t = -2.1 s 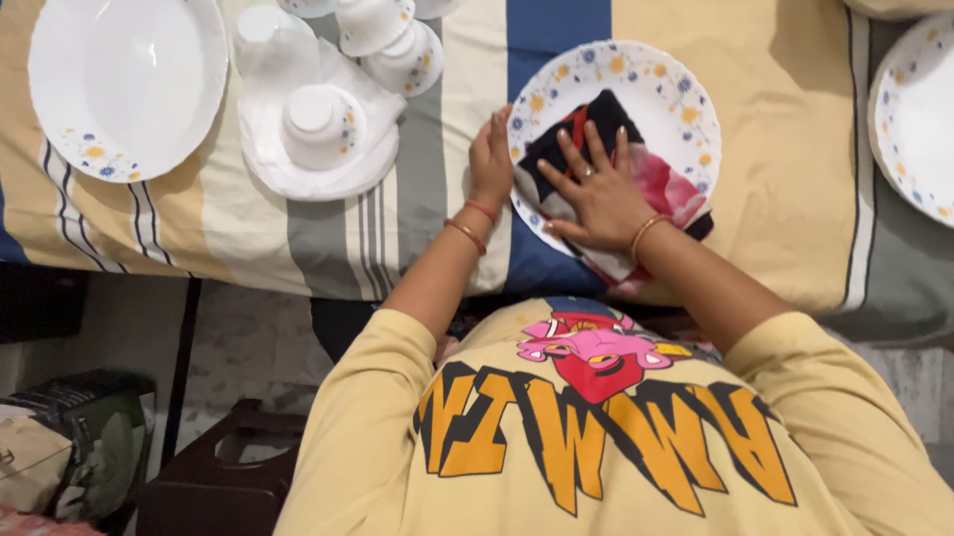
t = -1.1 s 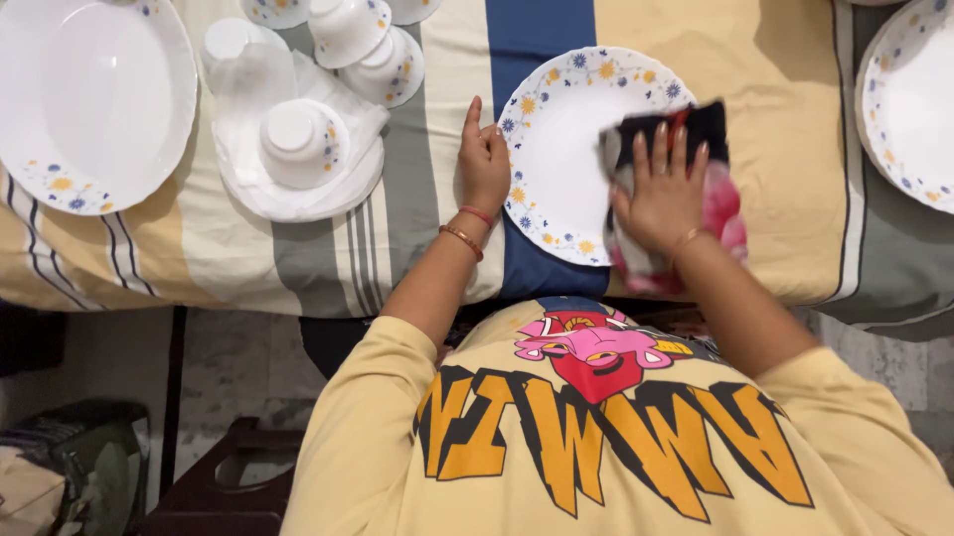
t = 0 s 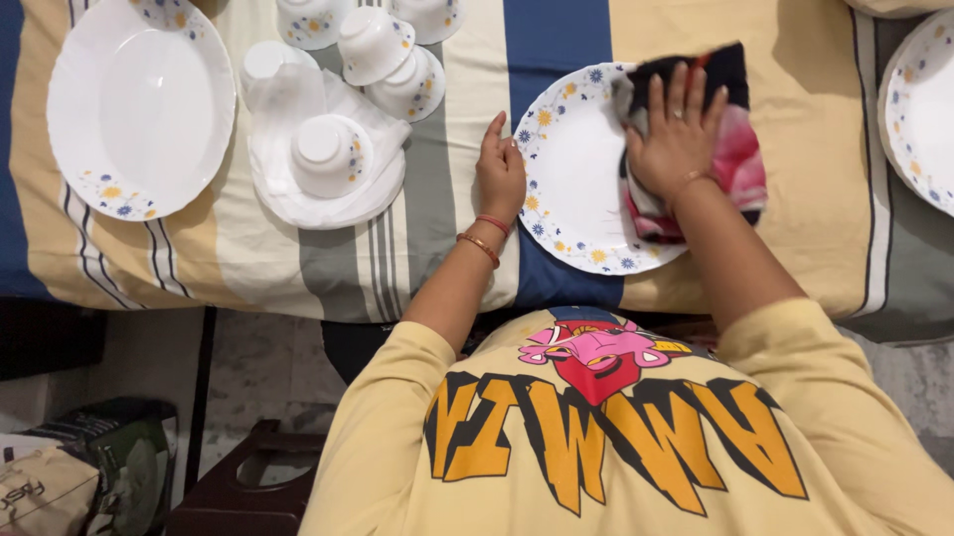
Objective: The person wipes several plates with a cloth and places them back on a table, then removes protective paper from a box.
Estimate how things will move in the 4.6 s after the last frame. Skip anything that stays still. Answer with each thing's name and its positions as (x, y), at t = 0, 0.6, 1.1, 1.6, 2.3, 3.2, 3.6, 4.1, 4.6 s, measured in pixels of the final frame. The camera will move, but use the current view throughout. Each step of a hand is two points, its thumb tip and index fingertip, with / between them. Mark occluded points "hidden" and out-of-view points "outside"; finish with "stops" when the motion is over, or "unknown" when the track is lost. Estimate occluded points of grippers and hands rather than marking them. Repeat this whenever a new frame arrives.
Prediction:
black, red and pink cloth: (692, 143) (616, 229) (627, 118) (696, 203) (604, 184) (714, 234) (764, 185) (616, 180) (695, 207)
left hand: (512, 145)/(502, 114) (508, 137)/(489, 110) (521, 146)/(493, 110) (521, 143)/(494, 108) (506, 126)/(507, 107) (511, 124)/(513, 111) (510, 124)/(513, 111) stops
right hand: (626, 134)/(653, 79) (559, 249)/(544, 205) (573, 125)/(581, 63) (645, 188)/(686, 140) (542, 209)/(535, 149) (708, 261)/(682, 262) (730, 188)/(703, 180) (569, 195)/(557, 197) (639, 237)/(620, 199)

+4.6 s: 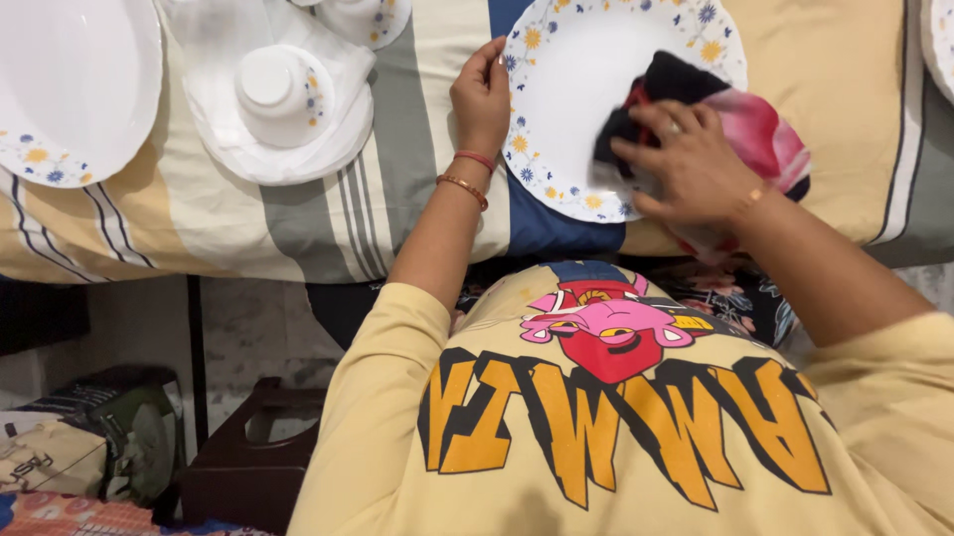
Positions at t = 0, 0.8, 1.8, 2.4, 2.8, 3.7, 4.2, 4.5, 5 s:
round white floral-rimmed plate: (623, 98) (637, 100) (633, 104) (623, 101) (615, 94) (610, 88) (612, 97) (595, 96) (588, 87)
black, red and pink cloth: (705, 149) (709, 162) (645, 123) (719, 106) (721, 170) (642, 123) (599, 78) (663, 42) (627, 153)
left hand: (499, 62)/(504, 43) (508, 59)/(509, 44) (503, 54)/(510, 40) (502, 61)/(502, 39) (499, 57)/(498, 36) (492, 57)/(495, 38) (486, 55)/(494, 42) (483, 64)/(485, 46) (478, 56)/(483, 40)
right hand: (640, 186)/(620, 144) (634, 204)/(605, 198) (555, 166)/(521, 141) (611, 92)/(667, 13) (645, 198)/(656, 132) (766, 17)/outside (528, 114)/(509, 66) (586, 52)/outside (560, 201)/(552, 152)

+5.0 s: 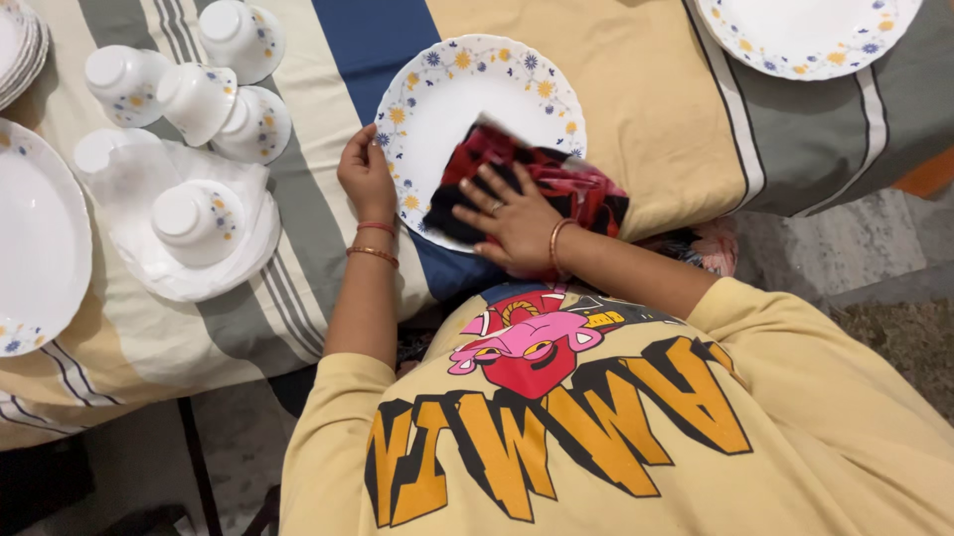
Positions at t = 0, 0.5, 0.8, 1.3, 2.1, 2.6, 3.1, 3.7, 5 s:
round white floral-rimmed plate: (480, 143) (480, 142) (475, 148) (478, 143) (437, 106) (480, 120) (493, 123) (474, 130) (489, 117)
black, red and pink cloth: (525, 194) (571, 185) (583, 144) (607, 121) (688, 85) (519, 158) (476, 111) (552, 164) (478, 149)
left hand: (373, 144)/(373, 129) (371, 143)/(370, 129) (369, 145)/(368, 129) (445, 204)/(424, 170) (344, 119)/(371, 117) (379, 142)/(383, 122) (370, 149)/(388, 139) (352, 154)/(388, 132) (355, 155)/(399, 126)
right hand: (479, 252)/(458, 211) (580, 232)/(532, 214) (601, 171)/(567, 169) (613, 122)/(583, 104) (719, 50)/(718, 28) (487, 213)/(450, 175) (408, 116)/(391, 82) (507, 202)/(489, 158) (430, 203)/(402, 172)

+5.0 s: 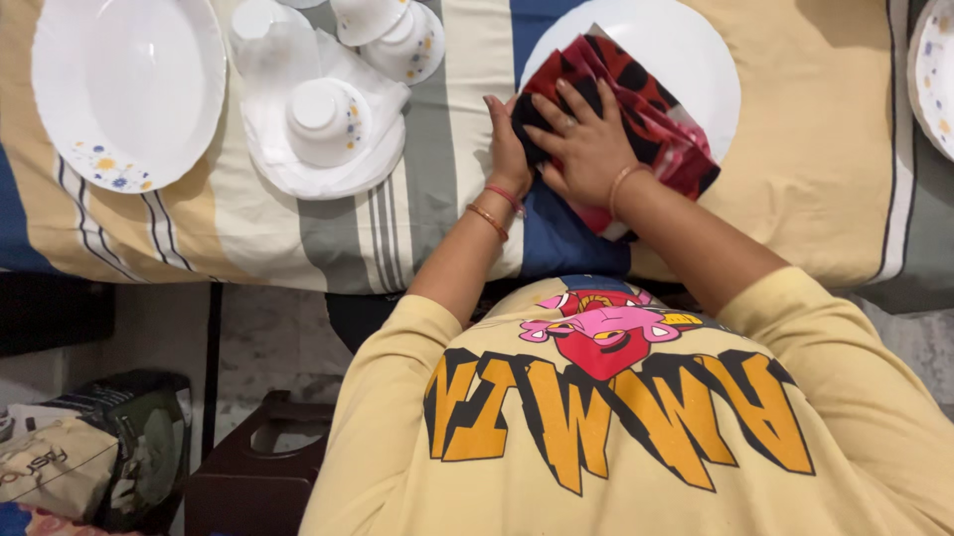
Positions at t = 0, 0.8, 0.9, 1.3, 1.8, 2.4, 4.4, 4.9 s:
round white floral-rimmed plate: (628, 104) (627, 112) (621, 110) (616, 102) (610, 100) (591, 75) (622, 120) (622, 120)
black, red and pink cloth: (614, 131) (712, 87) (726, 104) (675, 169) (673, 171) (754, 144) outside hidden
left hand: (485, 100)/(531, 86) (526, 103)/(528, 100) (523, 103)/(525, 100) (517, 96)/(519, 94) (512, 93)/(519, 90) (529, 66)/(509, 59) unknown
right hand: (546, 170)/(530, 131) (656, 66)/(669, 24) (665, 92)/(685, 46) (595, 194)/(613, 136) (623, 225)/(600, 203) (704, 151)/(698, 129) (572, 148)/(539, 127) (673, 83)/(664, 58)

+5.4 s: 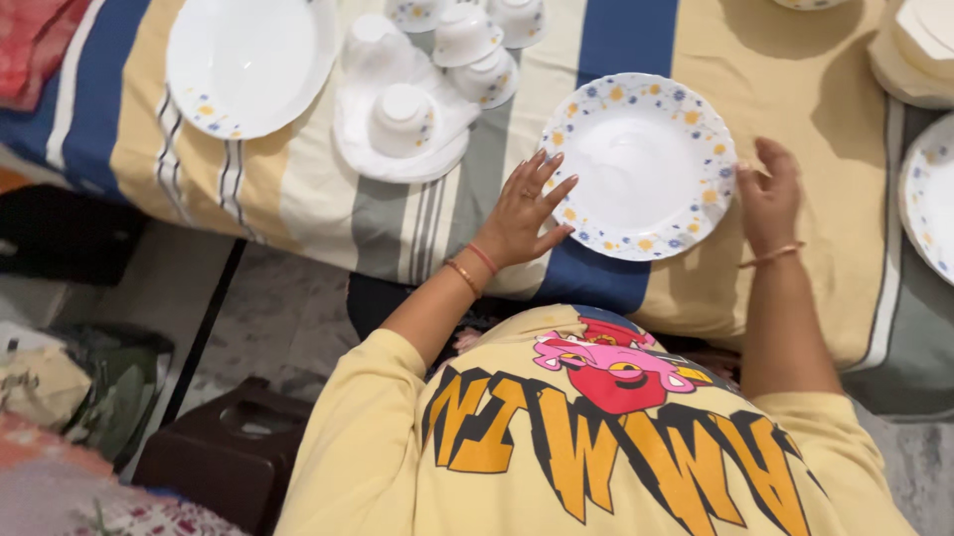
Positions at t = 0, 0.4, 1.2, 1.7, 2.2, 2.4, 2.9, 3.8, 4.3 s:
left hand: (566, 227)/(571, 177) (579, 230)/(578, 180) (582, 246)/(578, 199) (581, 245)/(578, 196) (580, 245)/(575, 201) (581, 244)/(574, 204) (580, 244)/(575, 203) (580, 244)/(575, 201) (580, 244)/(578, 195)
right hand: (739, 169)/(759, 143) (693, 187)/(739, 147) (639, 237)/(657, 209) stops

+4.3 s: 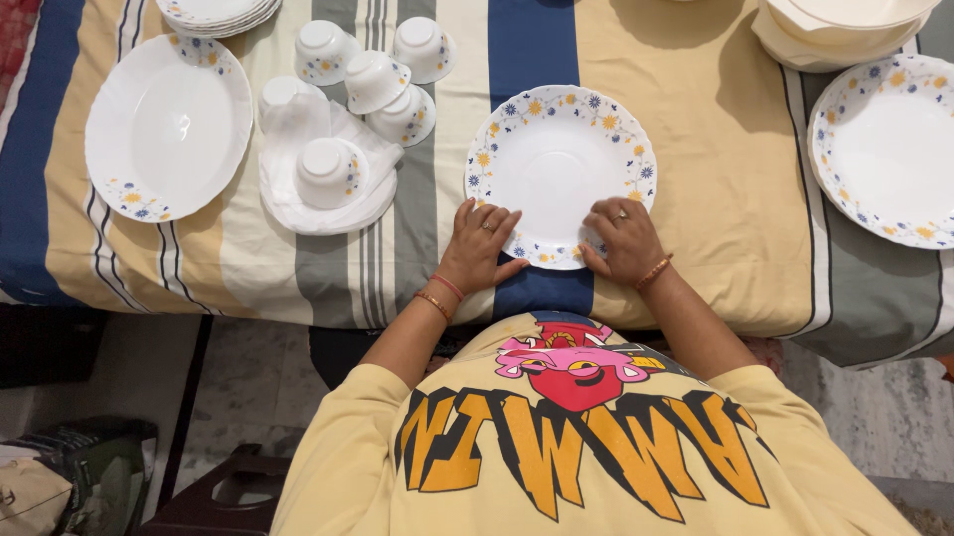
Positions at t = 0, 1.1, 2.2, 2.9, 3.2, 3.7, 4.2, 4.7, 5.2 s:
round white floral-rimmed plate: (560, 177) (560, 177) (560, 177) (571, 178) (508, 142) (215, 144) (374, 99) (775, 212) outside
left hand: (526, 263)/(515, 216) (525, 262)/(515, 222) (520, 254)/(505, 220) (501, 217)/(489, 197) (436, 207)/(422, 183) (221, 216)/(202, 204) (316, 182)/(301, 158) (644, 218)/(650, 191) (653, 253)/(664, 244)
right hand: (585, 245)/(591, 224) (584, 245)/(592, 223) (584, 243)/(593, 224) (651, 200)/(650, 185) (614, 171)/(616, 146) (599, 155)/(605, 129) (625, 159)/(613, 140) (834, 294)/(837, 265) outside

